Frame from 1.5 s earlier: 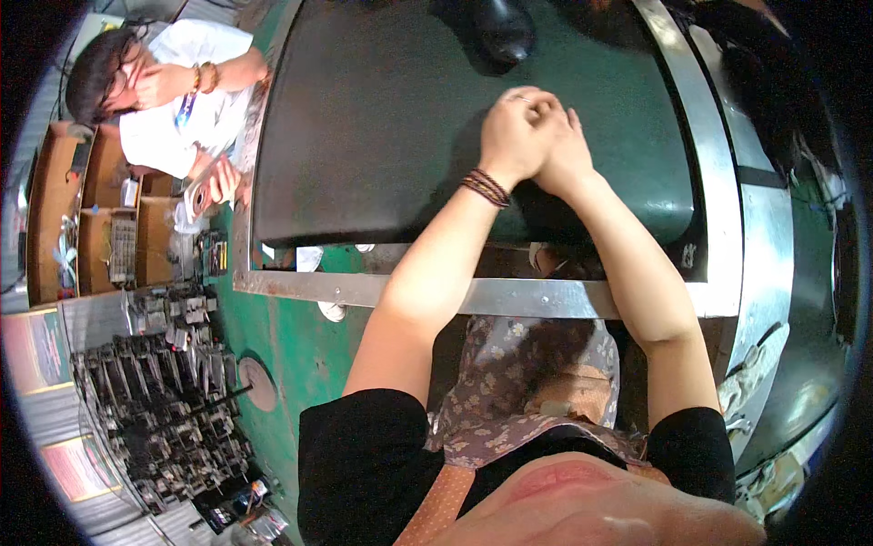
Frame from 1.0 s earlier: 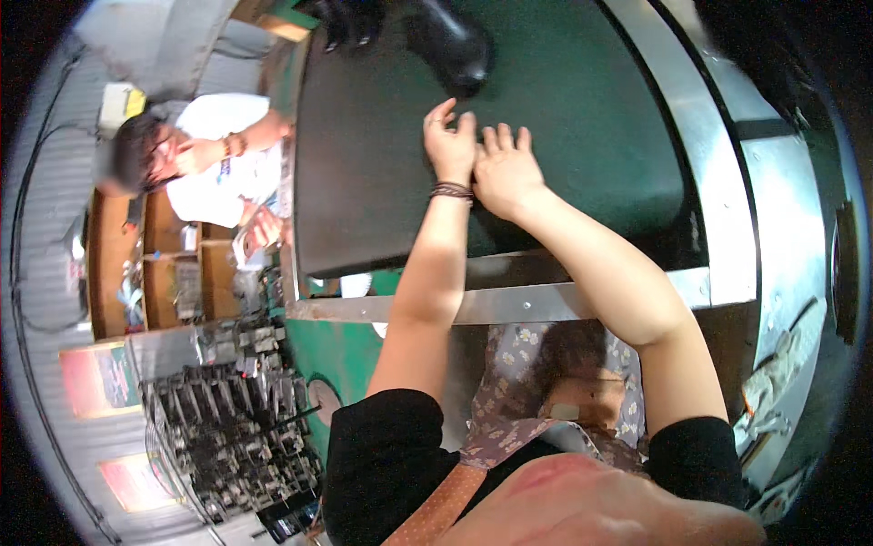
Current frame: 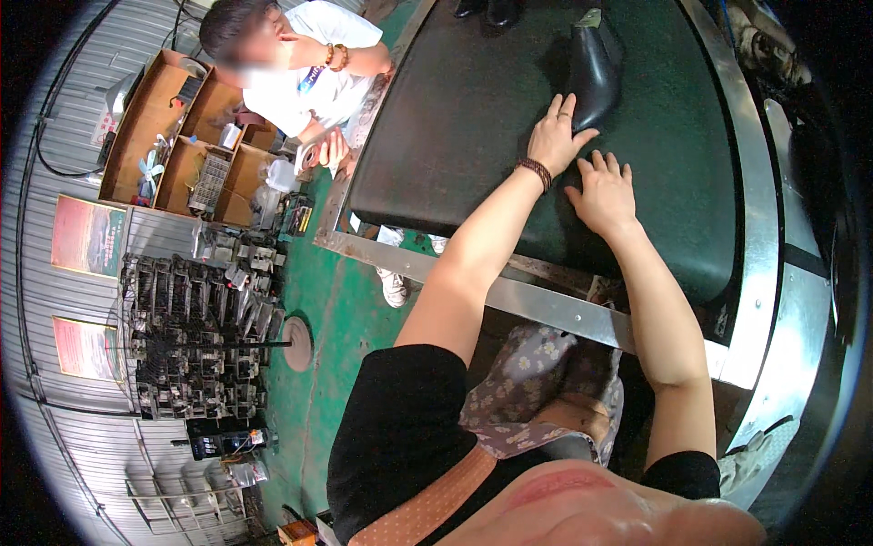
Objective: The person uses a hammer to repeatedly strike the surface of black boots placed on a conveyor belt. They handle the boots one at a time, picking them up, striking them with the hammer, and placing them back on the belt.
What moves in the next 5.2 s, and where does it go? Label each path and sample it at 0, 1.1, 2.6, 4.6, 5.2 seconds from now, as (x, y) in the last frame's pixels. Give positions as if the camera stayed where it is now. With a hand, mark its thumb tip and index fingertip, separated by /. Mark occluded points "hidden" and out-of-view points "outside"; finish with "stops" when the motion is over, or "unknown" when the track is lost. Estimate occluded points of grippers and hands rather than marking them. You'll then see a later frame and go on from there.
black ankle boot with white underside: (593, 75) (564, 91) (551, 83) (579, 149) (350, 451)
left hand: (595, 133)/(567, 95) (567, 154)/(551, 139) (608, 138)/(572, 103) (581, 199)/(586, 188) (391, 447)/(479, 355)
right hand: (575, 184)/(587, 158) (576, 180)/(585, 131) (628, 267)/(636, 230) (649, 298)/(651, 307) (651, 283)/(655, 292)

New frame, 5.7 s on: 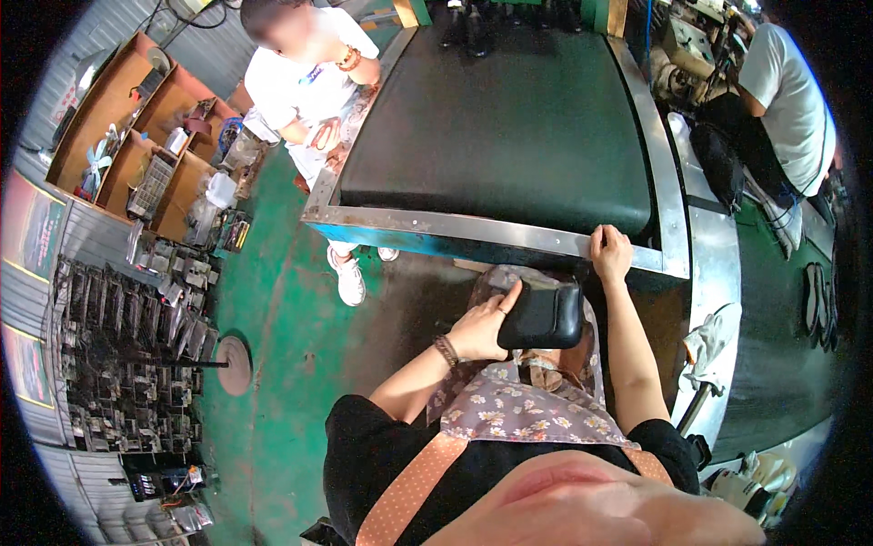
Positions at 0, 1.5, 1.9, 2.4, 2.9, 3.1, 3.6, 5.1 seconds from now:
black ankle boot with white underside: (542, 315) (545, 313) (545, 315) (546, 314) (541, 302) (527, 302) (511, 307) (517, 298)
left hand: (505, 351)/(517, 276) (575, 292)/(578, 277) (574, 295)/(577, 280) (577, 293)/(578, 281) (520, 329)/(515, 289) (493, 331)/(485, 299) (441, 297)/(469, 300) (497, 326)/(491, 291)
right hand: (598, 228)/(602, 235) (602, 233)/(604, 236) (601, 233)/(603, 236) (600, 233)/(603, 236) (602, 231)/(603, 236) (599, 228)/(600, 231) (541, 299)/(545, 296) (541, 301)/(539, 293)

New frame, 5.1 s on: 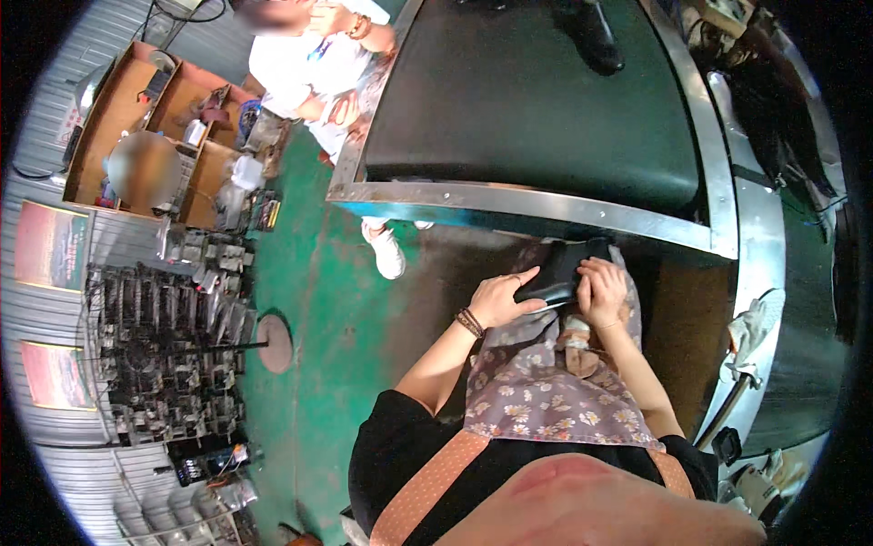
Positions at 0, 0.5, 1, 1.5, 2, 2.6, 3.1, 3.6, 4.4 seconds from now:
black ankle boot with white underside: (561, 274) (546, 281) (541, 279) (556, 276) (567, 272) (587, 266) (579, 284) (587, 286) (594, 291)
metal hammer with wooden handle: (726, 407) (726, 407) (726, 407) (726, 407) (726, 407) (726, 407) (726, 407) (745, 386) (712, 382)
left hand: (541, 305)/(533, 267) (469, 268)/(494, 261) (458, 275)/(479, 265) (478, 263)/(503, 253) (526, 276)/(521, 282) (584, 295)/(558, 241) (561, 295)/(562, 262) (560, 323)/(569, 266) (570, 333)/(574, 277)
right hand: (585, 278)/(584, 270) (585, 277)/(585, 269) (587, 273)/(585, 267) (613, 263)/(607, 256) (631, 249)/(621, 241) (619, 267)/(628, 251) (633, 321)/(639, 312) (739, 380)/(753, 378) (690, 381)/(691, 358)

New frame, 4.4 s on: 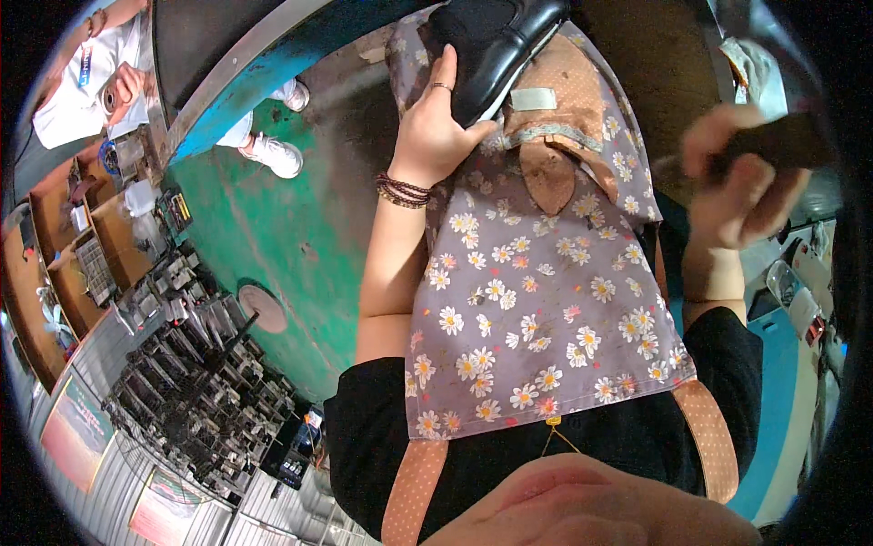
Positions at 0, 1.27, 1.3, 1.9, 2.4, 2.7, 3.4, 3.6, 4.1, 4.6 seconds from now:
black ankle boot with white underside: (491, 48) (499, 55) (495, 54) (497, 64) (483, 81) (483, 84) (486, 66) (476, 72) (476, 67) (476, 61)
metal hammer with wooden handle: (777, 143) (550, 126) (560, 125) (544, 159) (598, 76) (592, 79) (576, 117) (626, 82) (584, 41) (695, 63)
left hand: (490, 120)/(446, 44) (491, 133)/(446, 57) (490, 132)/(445, 58) (491, 132)/(451, 73) (499, 134)/(454, 109) (492, 141)/(453, 117) (488, 131)/(443, 111) (488, 133)/(442, 114) (487, 130)/(437, 112) (474, 125)/(421, 106)
right hand: (734, 142)/(715, 97) (573, 158)/(545, 117) (573, 161)/(543, 117) (589, 184)/(535, 136) (594, 139)/(584, 91) (594, 135)/(587, 97) (600, 145)/(583, 126) (621, 129)/(612, 117) (599, 87)/(579, 46) (622, 78)/(625, 43)

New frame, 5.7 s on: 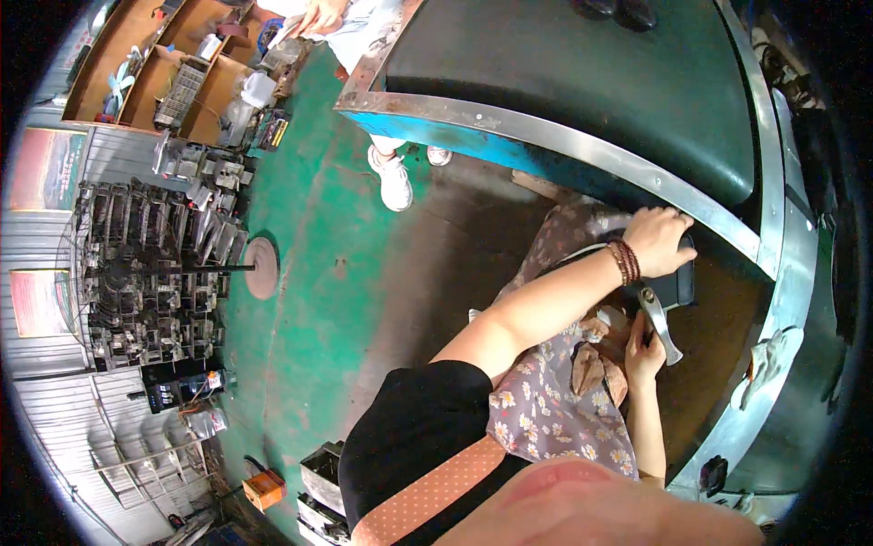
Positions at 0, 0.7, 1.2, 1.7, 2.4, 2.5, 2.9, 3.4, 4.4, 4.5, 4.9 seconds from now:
black ankle boot with white underside: (668, 277) (655, 280) (650, 277) (653, 272) (629, 279) (641, 277) (628, 275) (648, 277) (633, 276) stops
metal hammer with wooden handle: (655, 322) (609, 327) (604, 322) (603, 319) (703, 287) (730, 296) (668, 270) (644, 272) (677, 299) (668, 294) (684, 310)
left hand: (690, 260)/(678, 228) (679, 272)/(680, 226) (672, 269)/(671, 238) (615, 248)/(618, 234) (573, 281)/(580, 246) (575, 282)/(582, 247) (575, 285)/(580, 251) (578, 286)/(584, 251) stops
right hand: (638, 322)/(645, 308) (621, 331)/(624, 313) (618, 326)/(620, 309) (615, 325)/(620, 306) (677, 325)/(705, 300) (686, 325)/(716, 298) (652, 316)/(660, 274) (637, 326)/(646, 277) (662, 331)/(677, 303) (658, 328)/(668, 296) (671, 338)/(680, 318)

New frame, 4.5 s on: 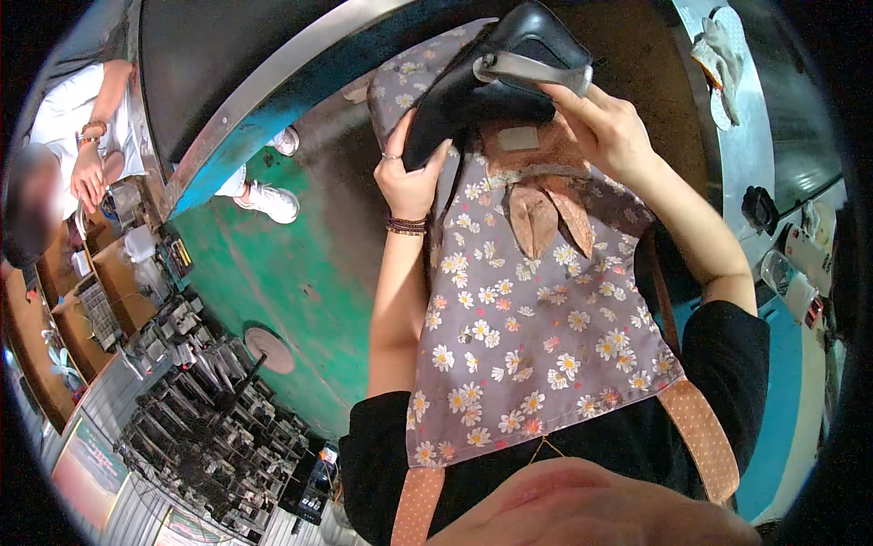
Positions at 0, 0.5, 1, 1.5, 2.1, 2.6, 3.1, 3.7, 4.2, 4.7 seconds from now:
black ankle boot with white underside: (484, 89) (466, 93) (477, 91) (476, 92) (461, 99) (309, 135) (154, 67) (133, 16) stops
metal hammer with wooden handle: (535, 74) (572, 73) (473, 70) (487, 92) (523, 38) (523, 99) (518, 105) (545, 124) (536, 88) (523, 70)
black ankle boot with white underside: hidden hidden hidden hidden outside outside outside outside outside (189, 4)
left hand: (446, 142)/(411, 112) (446, 142)/(411, 111) (455, 137)/(420, 103) (455, 139)/(415, 107) (435, 135)/(396, 109) (340, 196)/(330, 175) (175, 117)/(201, 105) outside outside (227, 35)/(217, 32)
right hand: (563, 117)/(534, 76) (588, 114)/(574, 87) (518, 100)/(479, 71) (519, 129)/(486, 101) (539, 87)/(523, 39) (538, 131)/(534, 100) (536, 128)/(527, 101) (554, 146)/(555, 125) (545, 108)/(549, 93) (535, 90)/(538, 75)

